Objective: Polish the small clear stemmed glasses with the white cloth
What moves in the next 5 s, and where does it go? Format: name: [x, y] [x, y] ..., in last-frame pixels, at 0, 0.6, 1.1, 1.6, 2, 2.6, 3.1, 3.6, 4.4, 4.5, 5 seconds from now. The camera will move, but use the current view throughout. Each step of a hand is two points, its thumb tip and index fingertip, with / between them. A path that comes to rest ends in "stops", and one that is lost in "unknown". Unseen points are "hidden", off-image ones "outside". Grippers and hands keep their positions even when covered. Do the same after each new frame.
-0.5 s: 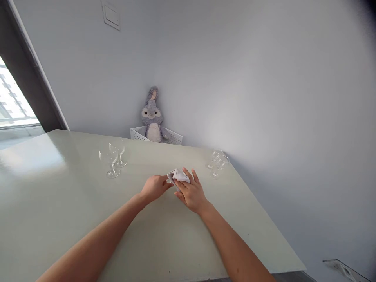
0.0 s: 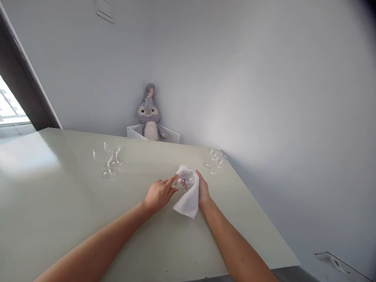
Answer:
white cloth: [189, 196] [174, 205] [175, 207] [173, 199] [164, 216] [163, 225] [163, 225] [163, 225] [168, 213] [171, 209] [184, 204]
small clear stemmed glass: [183, 182] [183, 174] [169, 176] [166, 174] [163, 175] [199, 164] [203, 159] stops
small clear stemmed glass: [105, 161] [105, 161] [105, 161] [105, 161] [105, 161] [105, 161] [105, 161] [105, 161] [103, 162] [105, 161] [132, 164]
left hand: [177, 187]/[177, 177] [181, 189]/[181, 173] [174, 178]/[170, 170] [176, 181]/[165, 167] [171, 178]/[159, 165] [179, 198]/[181, 178] [179, 196]/[181, 181] [169, 178]/[169, 173] [93, 169]/[100, 169] [88, 167]/[100, 166] [125, 161]/[128, 165]
right hand: [195, 170]/[188, 174] [178, 181]/[175, 178] [172, 191]/[172, 192] [176, 183]/[177, 183] [170, 193]/[175, 193] [191, 170]/[190, 171] [198, 162]/[198, 164] [188, 173]/[189, 182] [179, 185]/[184, 189] [180, 185]/[186, 188] [185, 179]/[184, 180]

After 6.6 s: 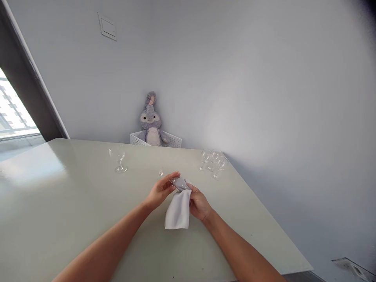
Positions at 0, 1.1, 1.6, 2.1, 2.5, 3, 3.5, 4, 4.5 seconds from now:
white cloth: [179, 207] [176, 201] [178, 201] [180, 203] [175, 200] [174, 200] [169, 202] [173, 201] [178, 201]
left hand: [175, 185]/[177, 172] [176, 187]/[176, 169] [178, 185]/[181, 176] [178, 186]/[180, 175] [176, 184]/[180, 175] [176, 183]/[179, 177] [172, 179]/[176, 186] [174, 181]/[175, 176] [173, 187]/[177, 180]
right hand: [183, 194]/[179, 184] [183, 196]/[177, 186] [183, 195]/[180, 185] [184, 193]/[181, 185] [182, 197]/[178, 187] [182, 196]/[179, 187] [178, 203]/[172, 192] [181, 199]/[177, 185] [187, 196]/[180, 186]

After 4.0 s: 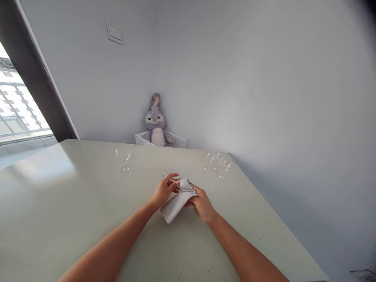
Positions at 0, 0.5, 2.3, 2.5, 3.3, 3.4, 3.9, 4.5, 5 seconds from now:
white cloth: [178, 202] [184, 202] [187, 188] [186, 192] [170, 224] [172, 228] stops
small clear stemmed glass: [178, 183] [183, 185] [182, 177] [178, 179] [160, 168] [168, 172] [214, 170] [212, 168] [212, 168]
left hand: [178, 181]/[180, 177] [178, 188]/[181, 181] [176, 180]/[180, 176] [179, 182]/[181, 179] [167, 176]/[164, 173] [173, 180]/[171, 175] [182, 186]/[182, 180] [175, 181]/[175, 177] [136, 169]/[131, 167]
right hand: [186, 200]/[182, 186] [192, 197]/[185, 186] [187, 192]/[185, 190] [186, 190]/[184, 186] [182, 199]/[180, 201] [188, 192]/[185, 188] [205, 179]/[206, 185] [210, 176]/[210, 177] [168, 227]/[170, 219]

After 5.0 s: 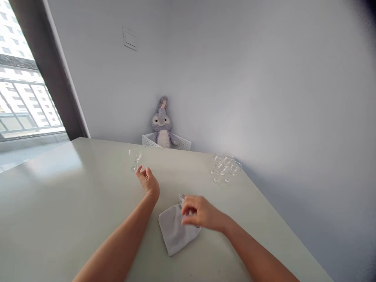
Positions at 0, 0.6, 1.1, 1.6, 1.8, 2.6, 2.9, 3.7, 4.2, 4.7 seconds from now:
white cloth: [177, 228] [198, 185] [203, 195] [196, 193] [197, 195] [196, 196] [191, 201] [197, 198] [192, 198] [195, 194]
small clear stemmed glass: [136, 160] [135, 160] [147, 157] [182, 180] [190, 186] stops
left hand: [147, 169]/[143, 166] [133, 165]/[130, 168] [140, 154]/[147, 156] [188, 184]/[184, 176] [194, 191]/[194, 181] [193, 189]/[194, 179] [191, 187]/[193, 184] [194, 193]/[195, 180] [188, 184]/[189, 185] [183, 187]/[188, 181]
right hand: [182, 225]/[183, 219] [202, 190]/[202, 192] [212, 183]/[208, 180] [198, 193]/[193, 186] [191, 200]/[189, 195] [198, 192]/[194, 193] [197, 197]/[191, 203] [205, 187]/[197, 191] [194, 195]/[191, 199] [202, 185]/[197, 189]

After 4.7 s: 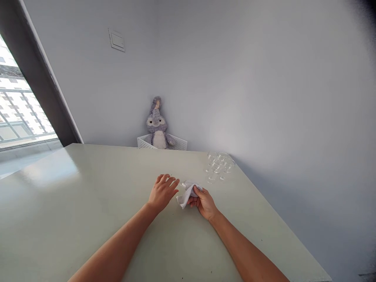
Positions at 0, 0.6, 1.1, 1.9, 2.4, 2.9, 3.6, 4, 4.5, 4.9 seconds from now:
white cloth: [187, 194] [189, 195] [196, 208] [185, 184] [199, 183] [188, 191] [190, 191] [188, 190] [182, 209] [185, 222]
small clear stemmed glass: [182, 186] [185, 188] [187, 197] [183, 189] [191, 188] [185, 181] [177, 182] [176, 185] [167, 177] [196, 192]
left hand: [176, 188]/[180, 181] [180, 189]/[185, 183] [185, 197]/[181, 207] [183, 194]/[178, 200] [186, 195]/[187, 192] [180, 192]/[182, 191] [180, 183]/[175, 176] [183, 187]/[171, 175] [176, 182]/[162, 170] [195, 204]/[190, 183]
right hand: [194, 184]/[190, 189] [195, 185]/[191, 190] [198, 207]/[193, 203] [185, 200]/[180, 189] [205, 181]/[203, 182] [189, 191]/[184, 191] [195, 187]/[193, 186] [188, 191]/[185, 189] [186, 198]/[183, 202] [192, 192]/[190, 191]

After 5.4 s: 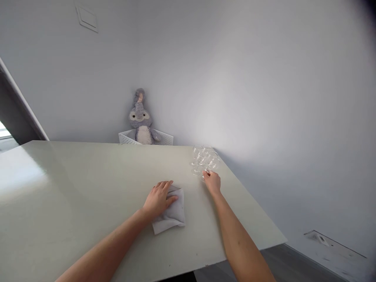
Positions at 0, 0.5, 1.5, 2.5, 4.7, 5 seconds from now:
white cloth: [172, 212] [172, 212] [169, 206] [182, 194] [150, 155] [106, 167]
left hand: [176, 196]/[174, 183] [176, 199]/[173, 194] [169, 191]/[167, 193] [156, 178]/[156, 173] unknown
right hand: [204, 172]/[204, 177] [205, 175]/[205, 179] [177, 220]/[169, 222] [176, 195]/[174, 185] [142, 157]/[145, 155] [92, 177]/[96, 169]

